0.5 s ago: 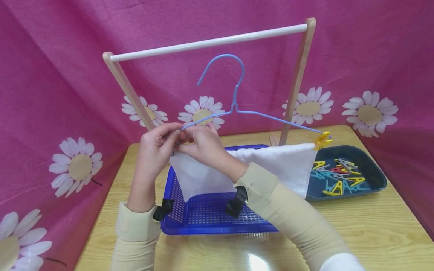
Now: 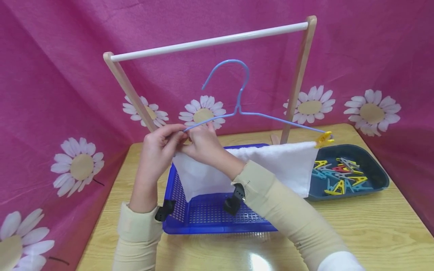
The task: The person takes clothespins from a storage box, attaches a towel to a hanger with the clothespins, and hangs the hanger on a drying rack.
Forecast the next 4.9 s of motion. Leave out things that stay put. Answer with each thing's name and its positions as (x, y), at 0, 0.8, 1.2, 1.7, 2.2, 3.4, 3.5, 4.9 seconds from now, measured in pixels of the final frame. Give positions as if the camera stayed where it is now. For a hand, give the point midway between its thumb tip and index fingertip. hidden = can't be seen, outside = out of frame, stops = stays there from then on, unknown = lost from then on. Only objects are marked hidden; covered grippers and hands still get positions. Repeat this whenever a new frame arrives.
blue wire hanger: (238, 112) (238, 113) (240, 112) (235, 109) (227, 107) (209, 104) (210, 104) (243, 74)
white towel: (245, 166) (244, 165) (244, 165) (242, 165) (237, 167) (227, 164) (227, 164) (243, 149)
yellow clothespin: (324, 139) (318, 136) (321, 137) (317, 136) (311, 132) hidden hidden hidden
gray clothespin: hidden hidden hidden hidden (170, 154) (159, 153) (159, 153) (178, 112)
left hand: (190, 131) (191, 132) (192, 131) (190, 129) (183, 129) (169, 127) (169, 127) (157, 124)
right hand: (184, 145) (184, 148) (184, 146) (187, 142) (203, 137) (261, 106) (261, 108) (292, 93)

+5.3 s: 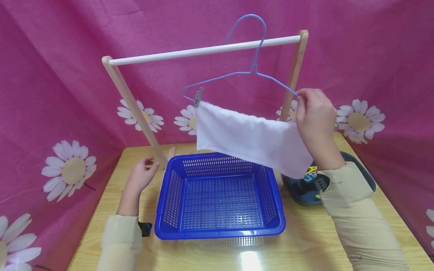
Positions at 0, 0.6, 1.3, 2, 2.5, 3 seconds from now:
blue wire hanger: (254, 72) (267, 69) (266, 78) (260, 83) (255, 79) (255, 84)
gray clothespin: (198, 97) (217, 86) (222, 90) (221, 89) (221, 82) (224, 87)
left hand: (161, 158) (167, 175) (171, 193) stops
right hand: (297, 95) (302, 99) (299, 107) (284, 119) (276, 119) (276, 122)

